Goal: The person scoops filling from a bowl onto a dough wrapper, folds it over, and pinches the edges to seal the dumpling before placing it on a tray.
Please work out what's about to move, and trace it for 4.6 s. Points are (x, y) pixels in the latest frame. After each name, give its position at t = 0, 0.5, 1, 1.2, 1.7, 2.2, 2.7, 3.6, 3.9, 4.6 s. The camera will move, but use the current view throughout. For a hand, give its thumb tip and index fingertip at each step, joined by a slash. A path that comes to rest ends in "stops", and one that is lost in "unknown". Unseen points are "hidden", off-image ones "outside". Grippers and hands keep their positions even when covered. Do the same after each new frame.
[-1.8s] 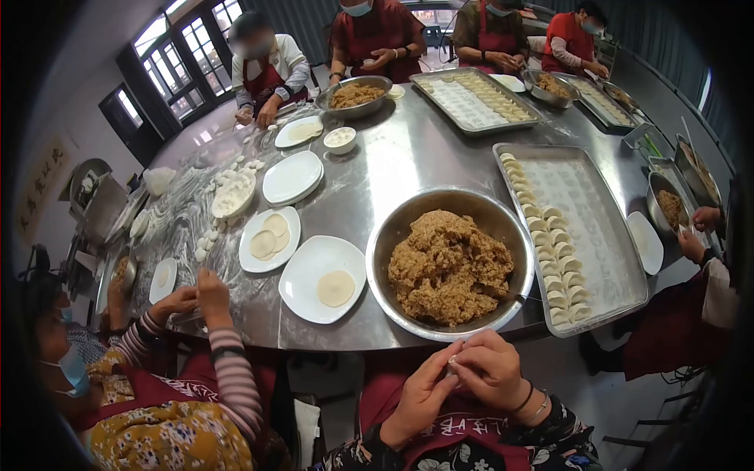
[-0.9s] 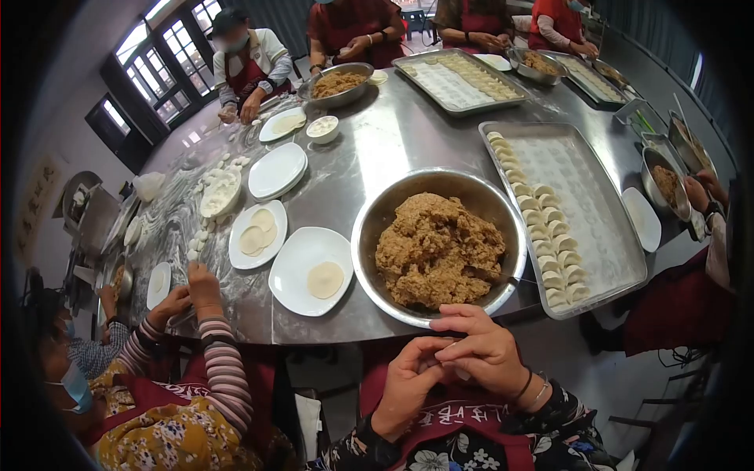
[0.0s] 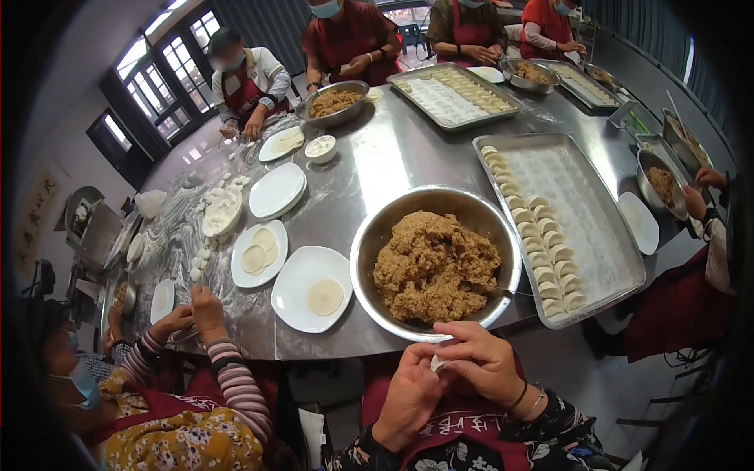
pleated white dumpling: (438, 363) (445, 364) (451, 365) (446, 367) (437, 369) (432, 372) (426, 373) (442, 375) (468, 369) (488, 371)
left hand: (438, 377)/(435, 347) (420, 368)/(442, 343) (415, 367)/(441, 345) (413, 364)/(442, 344) (403, 356)/(445, 346) (414, 350)/(459, 352) (421, 356)/(461, 353) (413, 355)/(459, 351) (413, 358)/(467, 343) (433, 352)/(473, 326)
right hand: (448, 365)/(440, 352) (451, 358)/(445, 346) (458, 358)/(451, 342) (453, 360)/(447, 346) (444, 367)/(436, 349) (444, 380)/(436, 372) (442, 390)/(439, 382) (449, 380)/(439, 368) (466, 371)/(458, 345) (484, 373)/(481, 340)

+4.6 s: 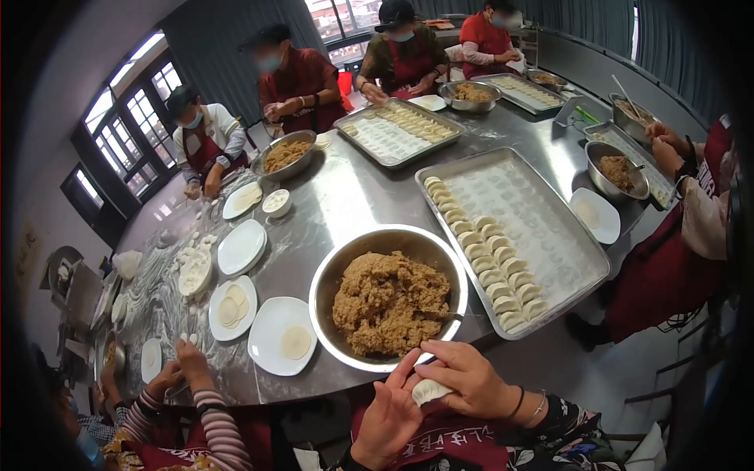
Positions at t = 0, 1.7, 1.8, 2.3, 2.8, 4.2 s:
pleated white dumpling: (430, 391) hidden (478, 210) stops
dough wrapper / dumpling: (295, 343) (295, 343) (295, 343) (295, 343) (297, 340) (268, 342)
flat metal filling spatula: (451, 316) (451, 316) (451, 316) (451, 316) (451, 316) (426, 300)

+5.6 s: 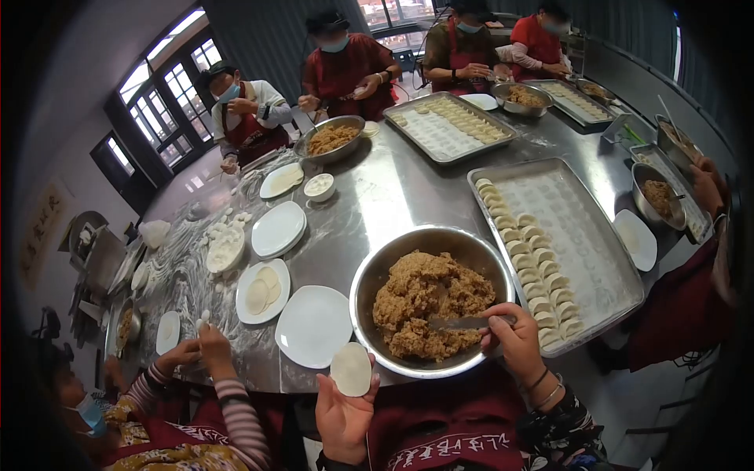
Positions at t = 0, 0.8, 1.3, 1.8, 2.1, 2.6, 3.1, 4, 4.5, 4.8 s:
dough wrapper / dumpling: (351, 369) (348, 373) (375, 360) (379, 367) (382, 372) (378, 369) (386, 376) (395, 384) (391, 389) (402, 390)
flat metal filling spatula: (469, 323) (460, 320) (455, 332) (427, 363) (423, 375) (436, 365) (429, 362) (481, 341) (480, 339) (476, 345)
left hand: (314, 374)/(346, 352) (315, 378)/(343, 357) (340, 364)/(372, 342) (331, 372)/(378, 347) (330, 378)/(380, 352) (329, 375)/(376, 350) (337, 380)/(380, 355) (347, 384)/(384, 367) (348, 389)/(382, 372) (362, 389)/(397, 373)
right hand: (493, 319)/(485, 317) (481, 312)/(476, 312) (480, 337)/(470, 328) (466, 386)/(457, 377) (466, 376)/(453, 372) (482, 361)/(471, 359) (478, 349)/(468, 348) (508, 341)/(496, 337) (506, 346)/(501, 342) (497, 352)/(492, 346)

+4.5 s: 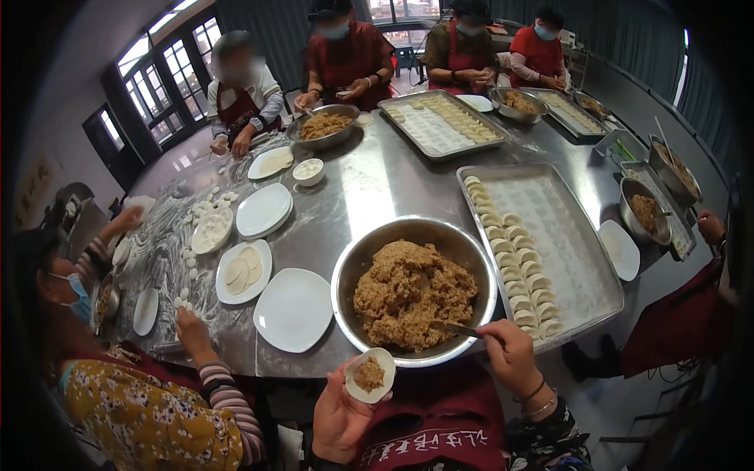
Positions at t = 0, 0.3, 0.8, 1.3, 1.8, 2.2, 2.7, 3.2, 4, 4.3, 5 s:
dough wrapper / dumpling: (370, 374) (381, 376) (395, 387) (400, 389) (400, 392) (386, 386) (393, 386) (394, 391) (402, 399) stops
left hand: (327, 372)/(361, 358) (341, 373)/(376, 359) (350, 378)/(395, 365) (412, 411)/(410, 372) (409, 400)/(408, 374) (394, 399)/(387, 369) (404, 395)/(395, 369) (407, 399)/(402, 375) (411, 406)/(411, 386) (408, 402)/(408, 380) (411, 404)/(407, 377)
right hand: (488, 338)/(483, 334) (478, 344)/(474, 338) (426, 408)/(422, 404) (416, 397)/(418, 390) (418, 385)/(423, 373) (411, 388)/(413, 375) (414, 391)/(422, 379) (421, 393)/(420, 385) (422, 401)/(426, 394) (424, 399)/(426, 391) (420, 395)/(421, 386)

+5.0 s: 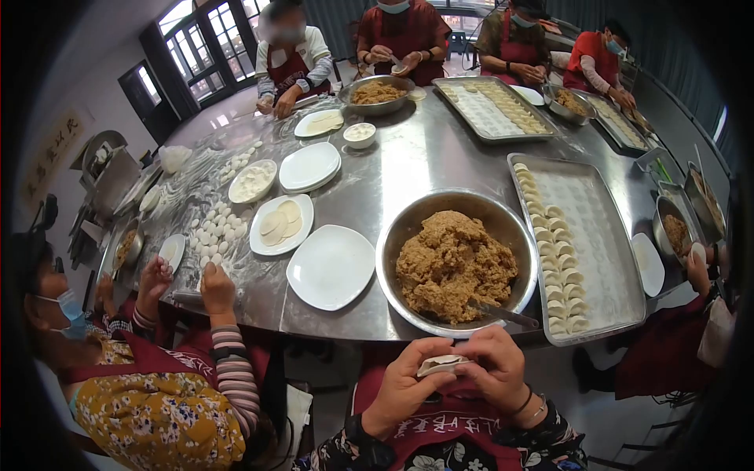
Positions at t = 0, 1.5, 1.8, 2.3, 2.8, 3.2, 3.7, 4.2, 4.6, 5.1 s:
left hand: (449, 372)/(450, 344) (446, 366)/(453, 341) (444, 362)/(444, 328) (444, 364)/(450, 339) (434, 357)/(440, 336) (444, 365)/(449, 340) (443, 367)/(445, 336) (442, 368)/(443, 337) (444, 367)/(447, 336) (452, 371)/(454, 351)
right hand: (460, 364)/(465, 354) (452, 361)/(459, 351) (453, 362)/(458, 351) (452, 356)/(457, 348) (444, 360)/(449, 351) (451, 357)/(457, 348) (447, 355)/(451, 349) (444, 357)/(447, 348) (444, 368)/(441, 349) (449, 365)/(442, 360)

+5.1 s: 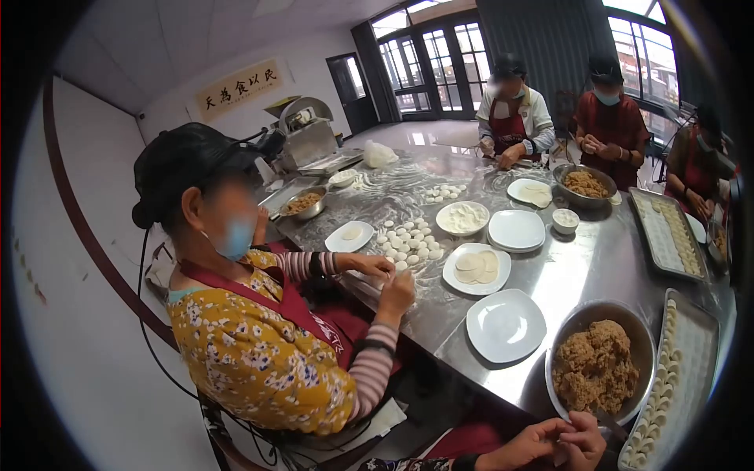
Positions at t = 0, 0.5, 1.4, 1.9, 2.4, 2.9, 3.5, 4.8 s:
dough wrapper / dumpling: (563, 447) (568, 433) (588, 437) (584, 438) (571, 436) (565, 444) (565, 443) (700, 364)
left hand: (565, 444)/(576, 430) (565, 445)/(574, 427) (579, 427)/(594, 425) (570, 423)/(585, 425) (564, 415)/(584, 424) (572, 415)/(587, 432) (572, 418)/(585, 439) (523, 350)/(540, 347)
right hand: (568, 438)/(567, 432) (569, 440)/(571, 434) (596, 434)/(599, 422) (597, 437)/(603, 418) (576, 438)/(582, 419) (570, 446)/(572, 436) (557, 456)/(563, 448) (698, 366)/(700, 361)

